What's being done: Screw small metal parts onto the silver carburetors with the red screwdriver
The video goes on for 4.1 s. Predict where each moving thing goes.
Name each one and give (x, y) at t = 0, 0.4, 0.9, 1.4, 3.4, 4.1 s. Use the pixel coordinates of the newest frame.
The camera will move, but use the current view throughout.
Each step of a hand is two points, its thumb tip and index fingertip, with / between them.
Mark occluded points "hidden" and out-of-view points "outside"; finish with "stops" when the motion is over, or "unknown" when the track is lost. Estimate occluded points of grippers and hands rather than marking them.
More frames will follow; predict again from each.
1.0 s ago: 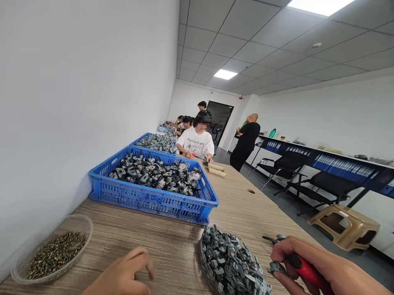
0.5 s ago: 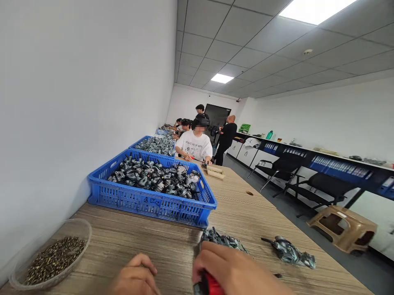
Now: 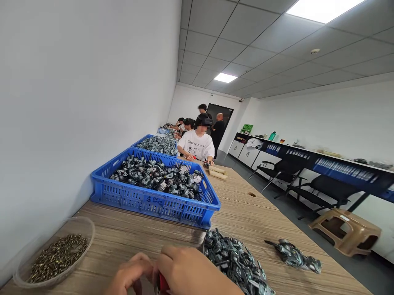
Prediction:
red and black screwdriver: (162, 283) (167, 269) (171, 265) (205, 241) outside (367, 260)
small metal lever valve: hidden (154, 286) (158, 288) (189, 251) (345, 253) (306, 235)
left hand: outside/(155, 293) (152, 294)/(155, 280) outside/(155, 282) (140, 257)/(144, 251) (195, 185)/(195, 180) unknown
right hand: (159, 291)/(163, 282) (160, 288)/(160, 278) (163, 291)/(156, 275) (196, 250)/(187, 253) (361, 259)/(363, 254) (320, 238)/(315, 235)

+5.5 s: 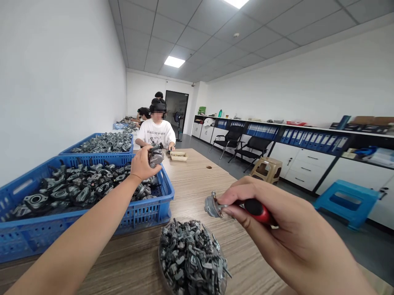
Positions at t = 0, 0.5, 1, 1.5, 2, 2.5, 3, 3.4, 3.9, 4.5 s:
red and black screwdriver: (258, 211) (233, 224) (190, 231) (174, 223) (170, 230) (164, 237) (158, 237) (143, 253) (114, 267) (115, 270)
small metal lever valve: (213, 206) (193, 224) (156, 240) (146, 233) (142, 243) (140, 249) (139, 254) (127, 277) outside outside
silver carburetor with black hose: (156, 157) (129, 266) outside outside outside outside outside outside outside outside
left hand: (156, 164)/(152, 148) (115, 278)/(140, 247) outside outside outside outside outside outside outside/(114, 288) outside
right hand: (225, 202)/(221, 205) (210, 217)/(202, 223) (177, 226)/(166, 237) (171, 220)/(153, 231) (164, 228)/(150, 240) (160, 236)/(146, 250) (156, 240)/(145, 253) (144, 261)/(129, 276) outside (111, 289)/outside

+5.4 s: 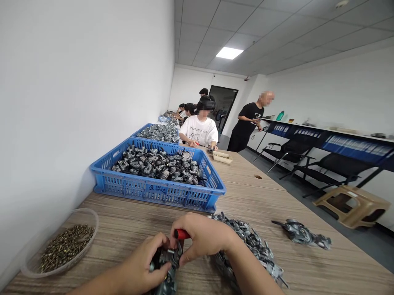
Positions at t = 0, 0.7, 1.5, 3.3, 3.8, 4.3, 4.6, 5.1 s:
red and black screwdriver: (181, 234) (179, 236) (195, 226) (189, 237) stops
silver carburetor with black hose: (164, 270) (165, 269) (164, 280) (160, 278) stops
right hand: (181, 273)/(173, 249) (183, 270)/(172, 249) (201, 237)/(192, 224) (194, 228)/(194, 223) (194, 228)/(195, 220) (195, 231)/(194, 229) (171, 261)/(170, 261) (164, 270)/(168, 270)

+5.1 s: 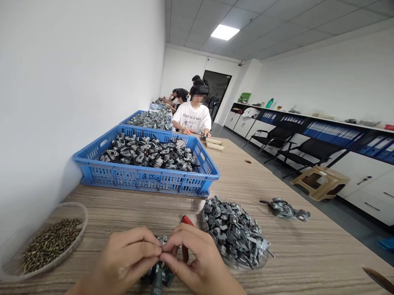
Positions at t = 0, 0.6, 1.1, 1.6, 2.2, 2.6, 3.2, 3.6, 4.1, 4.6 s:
left hand: (158, 251)/(162, 254) (160, 248)/(165, 250) (166, 247)/(168, 253) (166, 244)/(170, 250) (162, 243)/(167, 250) (163, 245)/(166, 252) (161, 247)/(165, 255) (162, 250)/(166, 259) (158, 253)/(165, 261) (157, 251)/(163, 260)
right hand: (162, 257)/(166, 256) (193, 226)/(192, 236) (184, 237)/(181, 243) (183, 237)/(182, 244) (183, 240)/(182, 247) (187, 240)/(184, 245) (188, 242)/(186, 250) (187, 246)/(186, 254) (185, 245)/(185, 253) (184, 247)/(182, 249)

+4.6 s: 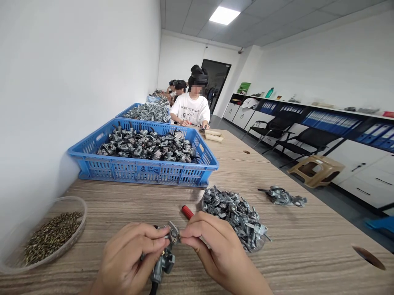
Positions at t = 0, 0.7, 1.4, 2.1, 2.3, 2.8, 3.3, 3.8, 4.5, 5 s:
small metal lever valve: (174, 234) (170, 231) (169, 230) (171, 233) (173, 233) (172, 242) (173, 237) (175, 237) (168, 245) (163, 253)
silver carburetor with black hose: (163, 260) (160, 256) (160, 256) (160, 256) (160, 256) (157, 251) (157, 249) (157, 251) (154, 252) (156, 255)
small brass screw: (179, 237) hidden hidden hidden (178, 230) (177, 248) (178, 243) (181, 244) (174, 255) (168, 262)
left hand: (158, 239)/(164, 247) (155, 236)/(160, 241) (158, 232)/(158, 235) (158, 230)/(158, 230) (155, 221)/(157, 220) (151, 224)/(165, 219) (152, 222)/(162, 220) (156, 228)/(157, 226) (151, 235)/(160, 236) (152, 251)/(154, 251)
right hand: (185, 235)/(182, 237) (183, 237)/(174, 228) (177, 235)/(173, 229) (183, 237)/(178, 237) (186, 237)/(179, 238) (184, 247)/(178, 251) (187, 240)/(180, 243) (187, 238)/(180, 242) (180, 246)/(173, 253) (177, 252)/(170, 260)

